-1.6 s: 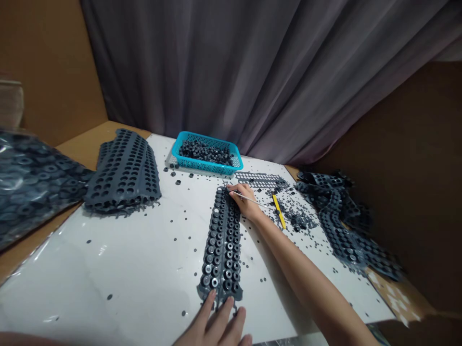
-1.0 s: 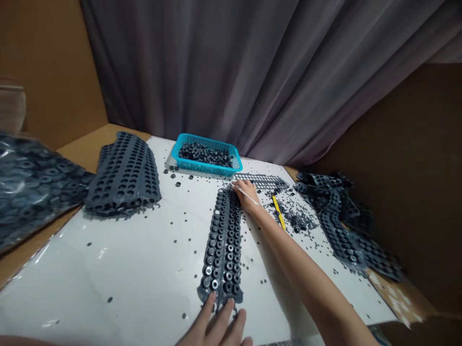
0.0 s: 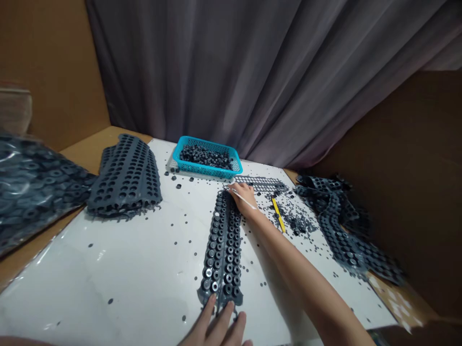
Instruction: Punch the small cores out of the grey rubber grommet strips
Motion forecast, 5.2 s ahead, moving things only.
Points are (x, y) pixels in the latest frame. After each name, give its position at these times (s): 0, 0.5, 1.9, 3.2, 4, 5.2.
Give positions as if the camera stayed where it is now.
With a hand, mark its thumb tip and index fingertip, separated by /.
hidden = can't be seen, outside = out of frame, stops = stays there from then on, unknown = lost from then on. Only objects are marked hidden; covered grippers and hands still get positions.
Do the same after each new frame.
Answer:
thin white poking tool: (243, 199) (243, 207) (245, 210) (247, 213) (250, 220) (256, 239)
right hand: (229, 191)/(227, 190) (225, 204)/(222, 203) (227, 206)/(225, 207) (228, 207)/(225, 207) (230, 204)/(227, 205) (228, 231)/(224, 230)

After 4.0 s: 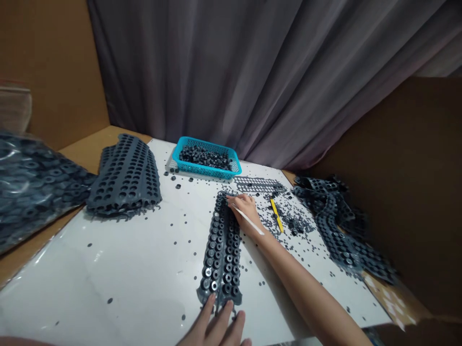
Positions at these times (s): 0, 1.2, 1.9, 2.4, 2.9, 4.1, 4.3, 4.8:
thin white poking tool: (248, 220) (255, 238) (255, 237) (254, 248) (261, 244) (257, 262) (257, 266) (260, 283)
right hand: (229, 204)/(226, 206) (227, 231)/(223, 230) (230, 224)/(226, 224) (224, 237)/(221, 237) (232, 229)/(228, 230) (224, 254)/(219, 253) (224, 254)/(219, 252) (222, 243)/(218, 245)

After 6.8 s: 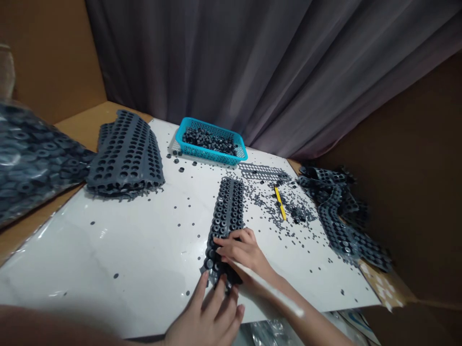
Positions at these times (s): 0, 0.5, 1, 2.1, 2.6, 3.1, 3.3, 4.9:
thin white poking tool: (266, 284) (269, 276) (264, 303) (267, 305) (256, 333) (288, 288) (297, 245) (319, 235)
grey rubber grommet strip: (227, 228) (226, 229) (226, 228) (225, 230) (225, 229) (226, 230) (226, 230) (357, 211)
left hand: (237, 320)/(240, 304) (237, 324)/(242, 306) (233, 322)/(242, 304) (237, 332)/(241, 308) (236, 331)/(238, 309) (227, 329)/(242, 306) (224, 333)/(241, 305) (375, 185)/(386, 169)
right hand: (223, 255)/(218, 253) (228, 263)/(220, 261) (220, 267)/(214, 265) (225, 279)/(216, 276) (223, 275)/(217, 276) (253, 240)/(246, 229) (275, 221)/(273, 214) (322, 222)/(308, 220)

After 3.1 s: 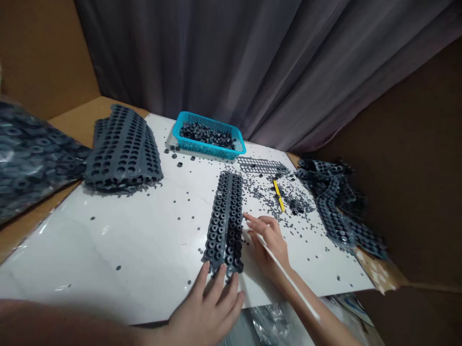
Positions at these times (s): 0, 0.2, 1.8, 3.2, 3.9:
thin white poking tool: (286, 275) (295, 234) (316, 225) (327, 187) (320, 197)
grey rubber grommet strip: (225, 223) (225, 222) (330, 195) (294, 172) (285, 184)
left hand: (229, 315)/(242, 293) (226, 318)/(242, 293) (372, 174)/(383, 158) (273, 150)/(266, 148) (257, 169)/(252, 166)
right hand: (252, 231)/(245, 221) (274, 212)/(271, 206) (319, 213)/(306, 211) (323, 190)/(328, 190) (319, 200)/(322, 200)

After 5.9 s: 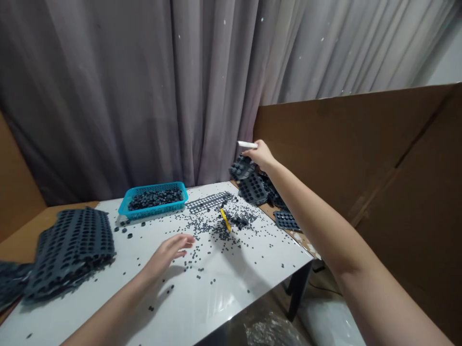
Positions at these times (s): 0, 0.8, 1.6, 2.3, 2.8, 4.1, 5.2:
thin white poking tool: (248, 144) (213, 302) (229, 264) (236, 283) (239, 297) (227, 258) (222, 267)
grey rubber grommet strip: (250, 183) (180, 258) stops
left hand: (186, 237)/(194, 242) (169, 216)/(170, 216) outside/(218, 303) (215, 336)/(216, 296) (213, 345)/(215, 295) outside/(217, 296) outside/(216, 298)
right hand: (242, 155)/(250, 150) (191, 295)/(211, 286) (208, 272)/(202, 270) (211, 286)/(209, 286) (211, 287)/(206, 290) (207, 255)/(207, 254) (198, 266)/(199, 268)

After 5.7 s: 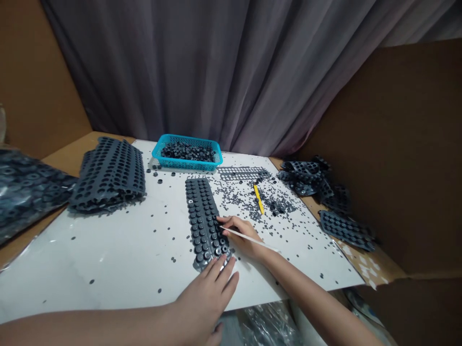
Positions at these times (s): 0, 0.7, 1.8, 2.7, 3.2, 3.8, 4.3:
thin white poking tool: (249, 238) (243, 225) (240, 218) (235, 210) (234, 204) stops
left hand: (228, 327)/(239, 275) (230, 326)/(239, 275) (228, 322)/(238, 275) (225, 319)/(239, 274) (223, 313)/(238, 274) (226, 301)/(238, 274) (225, 297)/(238, 274)
right hand: (225, 231)/(225, 232) (220, 219)/(221, 221) (217, 212)/(218, 214) (216, 207)/(218, 209) (218, 200)/(220, 202) stops

